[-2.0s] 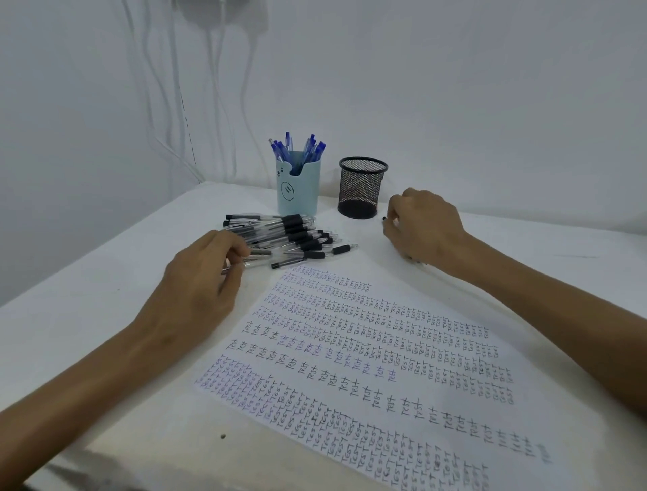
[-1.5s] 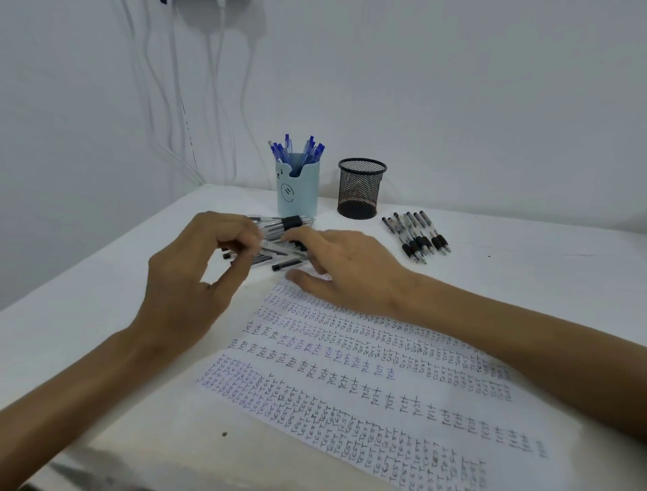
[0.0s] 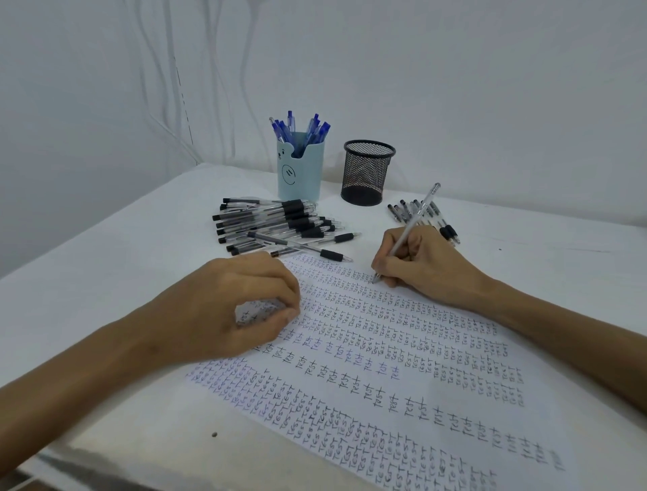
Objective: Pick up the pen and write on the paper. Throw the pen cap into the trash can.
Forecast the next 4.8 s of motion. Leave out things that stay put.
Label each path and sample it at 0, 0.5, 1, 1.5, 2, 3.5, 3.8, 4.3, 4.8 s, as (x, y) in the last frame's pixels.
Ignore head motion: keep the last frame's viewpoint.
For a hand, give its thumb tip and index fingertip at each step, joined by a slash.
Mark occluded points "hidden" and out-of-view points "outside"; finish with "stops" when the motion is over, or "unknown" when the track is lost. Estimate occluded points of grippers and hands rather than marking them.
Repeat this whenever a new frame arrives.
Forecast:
clear silver pen: (406, 232) (407, 232) (409, 230) (411, 222) (430, 268) outside hidden hidden hidden
left hand: (294, 310)/(299, 310) (295, 309)/(299, 310) (292, 306)/(298, 310) (292, 307)/(297, 309) (341, 309)/(353, 295) outside outside outside (604, 486)/(602, 399)
right hand: (375, 265)/(379, 273) (377, 265)/(381, 273) (378, 264)/(382, 270) (383, 252)/(392, 263) (414, 251)/(419, 308) outside outside outside (634, 394)/(618, 392)

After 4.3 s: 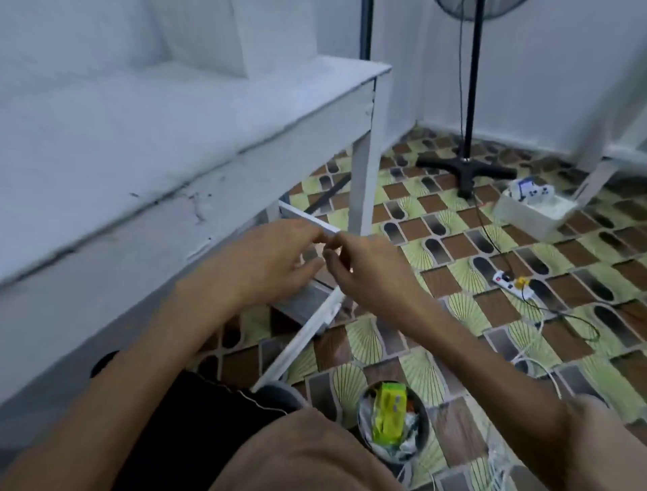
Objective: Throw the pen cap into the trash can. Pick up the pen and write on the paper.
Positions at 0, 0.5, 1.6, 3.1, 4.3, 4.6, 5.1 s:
left hand: (326, 255)/(332, 238) outside outside outside outside outside outside
right hand: (328, 248)/(328, 250) outside outside outside outside outside outside

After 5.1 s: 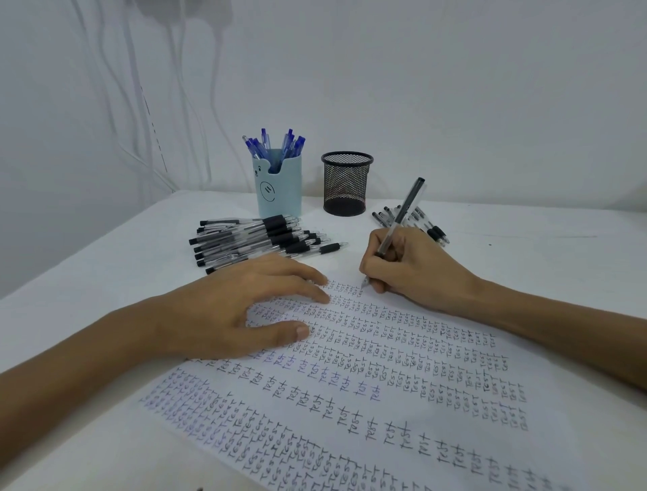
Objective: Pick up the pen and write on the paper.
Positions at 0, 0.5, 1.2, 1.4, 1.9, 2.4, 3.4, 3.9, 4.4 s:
clear pen with black grip: (394, 232) (408, 221) (415, 217) (407, 217) hidden hidden hidden hidden hidden
clear pen with black grip: (307, 253) (307, 253) (292, 257) (293, 258) (294, 260) (290, 238) (400, 227) (402, 237) (401, 242)
left hand: (309, 326)/(329, 289) (281, 279)/(293, 274) (265, 270)/(272, 259) (263, 268)/(265, 266) (265, 275)/(273, 269) (274, 244)/(277, 230) (314, 306)/(332, 284) (318, 316)/(333, 306) (317, 316)/(332, 306)
right hand: (360, 265)/(369, 276) (377, 217)/(370, 245) (385, 207)/(424, 231) (377, 215)/(419, 214) (370, 211)/(382, 211) (311, 259)/(305, 238) (384, 206)/(366, 250) (369, 267)/(377, 278) (368, 274)/(375, 285)

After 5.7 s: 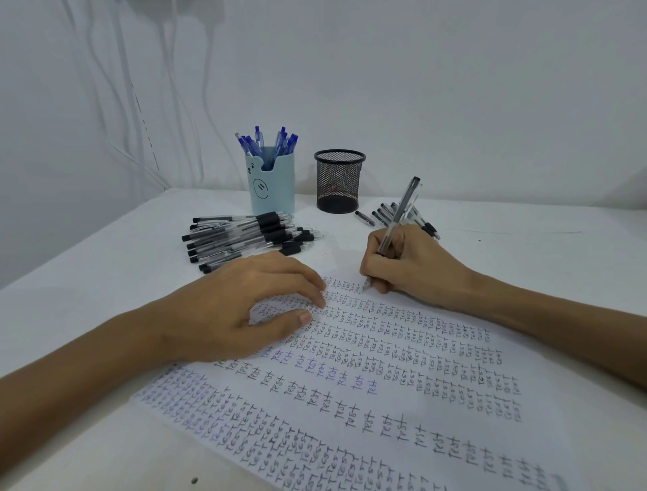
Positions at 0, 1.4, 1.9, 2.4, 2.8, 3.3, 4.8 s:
clear pen with black grip: (393, 232) (389, 233) (402, 222) (395, 224) hidden hidden hidden
clear pen with black grip: (252, 258) (252, 258) (258, 261) (258, 252) (281, 256) (295, 247) (401, 241)
left hand: (310, 309)/(326, 300) (259, 267)/(273, 257) (252, 267)/(268, 261) (260, 257)/(275, 248) (277, 265)/(279, 256) (287, 265)/(284, 245) (314, 348)/(332, 293)
right hand: (362, 265)/(371, 277) (363, 237)/(371, 232) (377, 226)/(385, 231) (383, 213)/(400, 208) (313, 252)/(303, 228) (329, 237)/(317, 235) (366, 272)/(377, 281)

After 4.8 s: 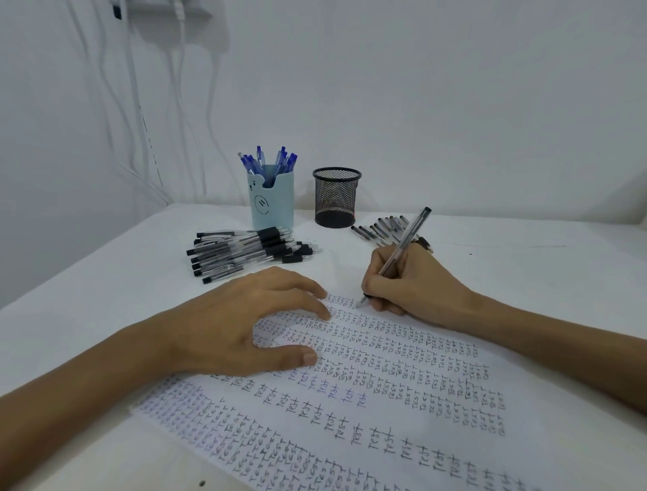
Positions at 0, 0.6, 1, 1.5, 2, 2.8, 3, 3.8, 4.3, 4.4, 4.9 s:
clear pen with black grip: (395, 256) (397, 256) (397, 254) (396, 253) (398, 253) (399, 249) (407, 250) (391, 238) hidden hidden hidden
clear pen with black grip: hidden hidden hidden hidden hidden hidden hidden (256, 260) (274, 254) (270, 257) (315, 243)
left hand: (315, 357)/(331, 305) (317, 358)/(334, 315) (317, 359)/(334, 315) (314, 355)/(331, 303) (315, 353)/(331, 301) (248, 273)/(261, 261) (244, 269)/(246, 257) (238, 265)/(237, 266) (260, 260)/(262, 250) (269, 263)/(270, 249) (282, 261)/(288, 239)
right hand: (363, 285)/(373, 293) (364, 285)/(373, 293) (363, 282)/(374, 292) (364, 281)/(375, 291) (364, 280)/(375, 290) (367, 249)/(374, 240) (386, 243)/(387, 249) (379, 233)/(397, 226) (326, 247)/(327, 227) (309, 261)/(305, 232) (305, 252)/(341, 257)

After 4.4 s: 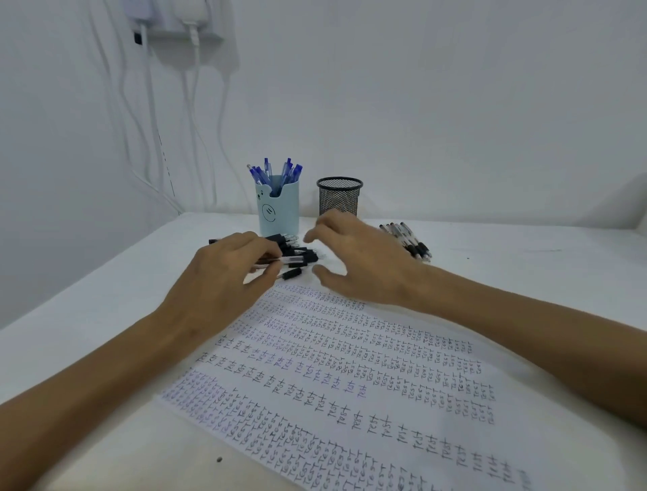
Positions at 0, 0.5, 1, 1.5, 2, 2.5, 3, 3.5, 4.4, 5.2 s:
clear pen with black grip: (277, 261) (318, 248) (395, 232) (398, 252) (397, 256) (396, 255) (395, 254) (397, 252) (397, 248) (379, 252)
left hand: (276, 266)/(277, 254) (289, 264)/(294, 244) (315, 317)/(333, 295) (321, 341)/(336, 307) (318, 346)/(343, 315) (318, 346)/(343, 315) (318, 345)/(343, 315) (318, 345)/(343, 313) (277, 285)/(280, 274) (275, 284)/(287, 275)
right hand: (313, 265)/(309, 238) (309, 256)/(343, 261) (376, 216)/(371, 248) (363, 277)/(365, 287) (366, 292)/(371, 299) (366, 293)/(372, 302) (366, 293)/(371, 301) (367, 288)/(374, 298) (372, 246)/(376, 249) (352, 256)/(387, 250)

